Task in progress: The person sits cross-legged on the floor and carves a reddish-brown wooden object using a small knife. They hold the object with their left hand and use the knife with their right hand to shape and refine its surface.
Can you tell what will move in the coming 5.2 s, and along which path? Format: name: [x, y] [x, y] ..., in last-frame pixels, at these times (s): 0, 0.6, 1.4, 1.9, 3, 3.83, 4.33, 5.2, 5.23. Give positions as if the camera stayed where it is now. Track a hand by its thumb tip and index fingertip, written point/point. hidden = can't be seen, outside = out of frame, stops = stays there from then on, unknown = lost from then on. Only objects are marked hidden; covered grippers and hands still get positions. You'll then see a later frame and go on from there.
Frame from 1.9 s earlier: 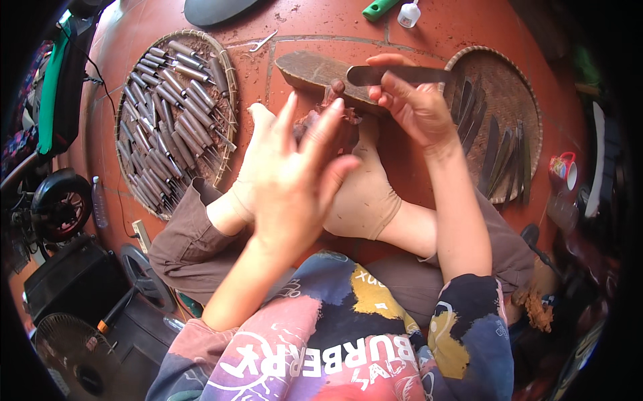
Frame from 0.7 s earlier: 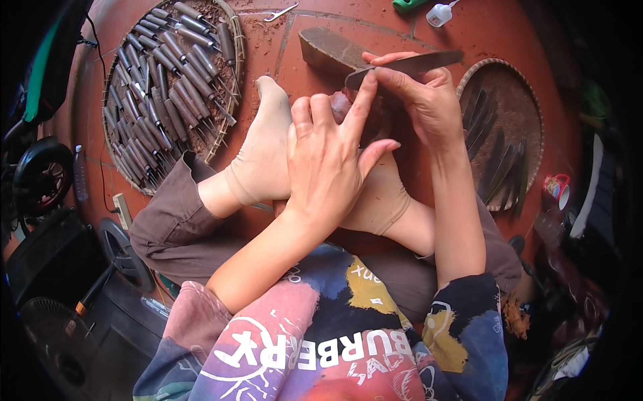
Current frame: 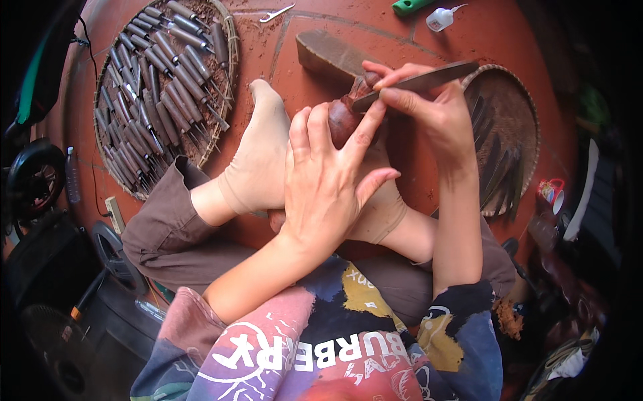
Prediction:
flat steel carving blade: [416, 83] [415, 68] [420, 70] [420, 64] [425, 75] [425, 72] [430, 99] [431, 96] [434, 92]
left hand: [389, 166]/[382, 96] [393, 164]/[377, 92] [393, 161]/[378, 88] [392, 163]/[378, 91] [389, 164]/[381, 89] [393, 162]/[378, 84] [388, 167]/[381, 99] [390, 168]/[381, 92] [390, 167]/[380, 90]
right hand: [385, 86]/[377, 78] [382, 83]/[376, 72] [383, 82]/[377, 71] [380, 80]/[376, 71] [383, 79]/[377, 75] [380, 73]/[379, 67] [385, 100]/[379, 83] [381, 86]/[380, 80] [382, 81]/[381, 75]

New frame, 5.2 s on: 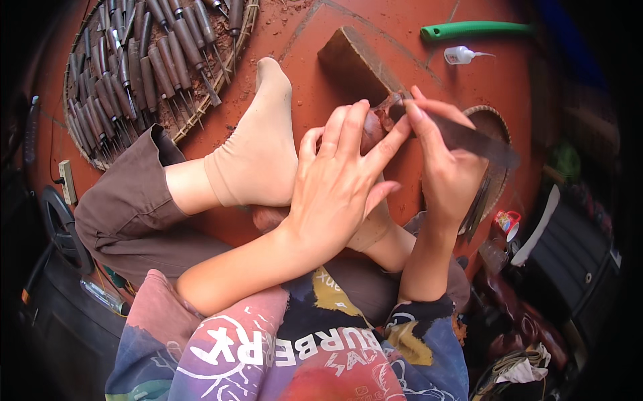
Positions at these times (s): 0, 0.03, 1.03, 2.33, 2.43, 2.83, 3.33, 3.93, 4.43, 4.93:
flat steel carving blade: [454, 134] [456, 131] [471, 142] [450, 144] [441, 135] [448, 119] [446, 145] [449, 143] [448, 150] [440, 149]
left hand: [388, 183]/[409, 116] [388, 182]/[409, 113] [386, 180]/[416, 125] [377, 179]/[401, 128] [378, 181]/[401, 128] [379, 174]/[401, 123] [372, 189]/[406, 136] [383, 196]/[406, 131] [382, 194]/[406, 131] [378, 188]/[406, 132]
right hand: [412, 110]/[411, 104] [413, 105]/[412, 99] [441, 118]/[437, 104] [404, 117]/[404, 110] [400, 112]/[401, 105] [404, 111]/[402, 104] [415, 117]/[411, 111] stops

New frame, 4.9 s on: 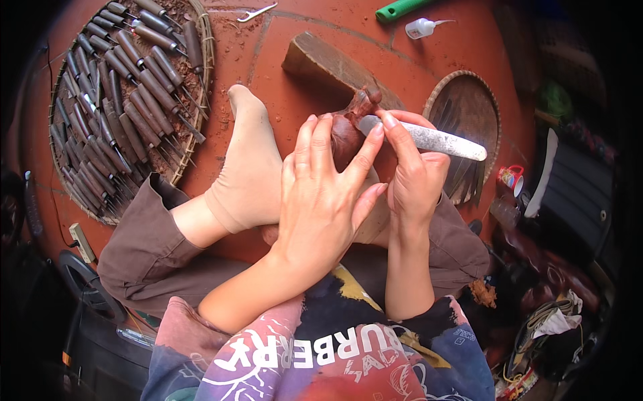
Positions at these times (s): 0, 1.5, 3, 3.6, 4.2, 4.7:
flat steel carving blade: [422, 137] [428, 118] [429, 126] [430, 127] [430, 136] [431, 126]
left hand: [371, 188]/[384, 130] [380, 174]/[383, 120] [381, 180]/[381, 126] [378, 175]/[376, 122] stops
right hand: [391, 116]/[387, 111] [391, 112]/[389, 103] [389, 118]/[386, 109] [383, 113]/[380, 103] [385, 114]/[385, 102] [397, 109]/[394, 99]

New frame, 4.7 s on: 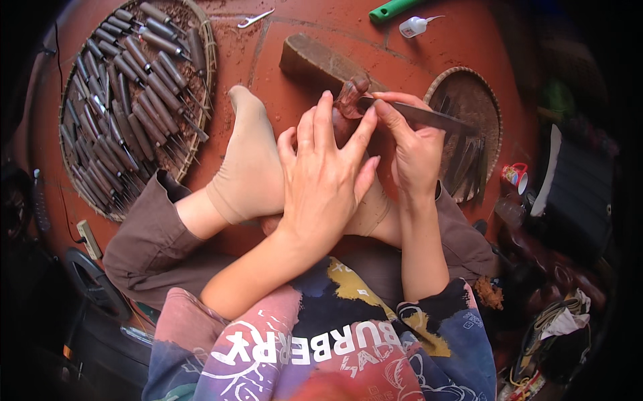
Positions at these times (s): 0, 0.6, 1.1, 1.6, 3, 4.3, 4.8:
flat steel carving blade: [420, 115] [409, 106] [456, 139] [408, 193] [410, 114] [301, 91] [295, 84]
reddish-brown wooden figurine: [338, 135] [326, 144] [326, 144] [326, 144] [327, 136] [304, 126] [303, 126]
left hand: [370, 164]/[371, 112] [422, 196]/[437, 132] [385, 204]/[395, 154] [385, 247]/[367, 252] [365, 160]/[347, 129] [252, 76]/[238, 52] [248, 78]/[229, 50]
right hand: [384, 101]/[381, 91] [377, 99]/[368, 90] [410, 131]/[412, 119] [386, 183]/[414, 155] [363, 99]/[360, 103] [263, 104]/[277, 98] [252, 91]/[261, 85]

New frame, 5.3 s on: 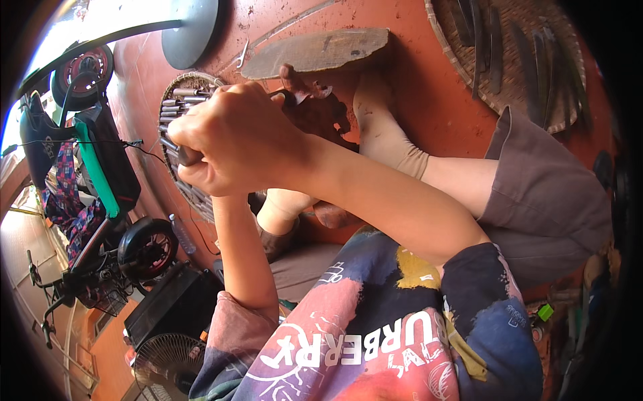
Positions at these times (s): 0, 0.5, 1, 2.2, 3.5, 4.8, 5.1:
flat steel carving blade: [231, 124] [233, 128] [239, 125] [421, 20] [370, 39] [367, 71] [372, 74]
reddish-brown wooden figurine: [316, 118] [316, 120] [320, 118] [330, 130] [326, 130] [324, 137] [321, 135]
left hand: [227, 123]/[208, 110] [229, 125]/[208, 110] [243, 123]/[219, 106] [333, 125]/[293, 98] [392, 171]/[360, 117] [392, 166]/[350, 112] [387, 160]/[344, 109]
right hand: [196, 158]/[203, 147] [196, 167]/[200, 151] [203, 169]/[204, 152] outside [380, 32]/[348, 5] [340, 73]/[336, 75] [338, 84]/[334, 85]

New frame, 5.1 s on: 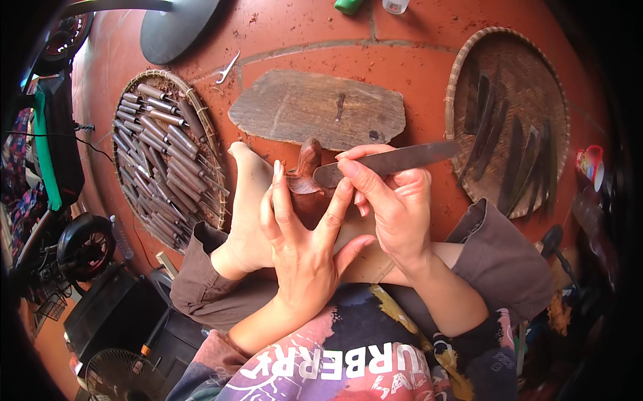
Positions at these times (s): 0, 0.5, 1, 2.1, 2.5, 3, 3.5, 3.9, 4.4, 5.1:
flat steel carving blade: [388, 162] [397, 188] [396, 168] [394, 163] [389, 166] [386, 152] [384, 157] [372, 149] [370, 161] [401, 171]
reddish-brown wooden figurine: [308, 200] [310, 193] [307, 188] [306, 187] [307, 190] [309, 188] [313, 188] [310, 188] [307, 188] [310, 183]
left hand: [369, 237]/[340, 180] [363, 233]/[340, 176] [359, 227]/[340, 169] [357, 218]/[335, 165] [358, 222]/[338, 166] [360, 216]/[348, 162] [362, 218]/[341, 161] unknown
right hand: [349, 163]/[342, 158] [354, 173]/[346, 163] [348, 166]/[341, 161] [344, 163]/[337, 157] [343, 166]/[333, 158] [346, 154]/[337, 145] [342, 158]/[334, 149] [338, 157]/[329, 147] [336, 162]/[326, 154] [350, 160]/[343, 149]

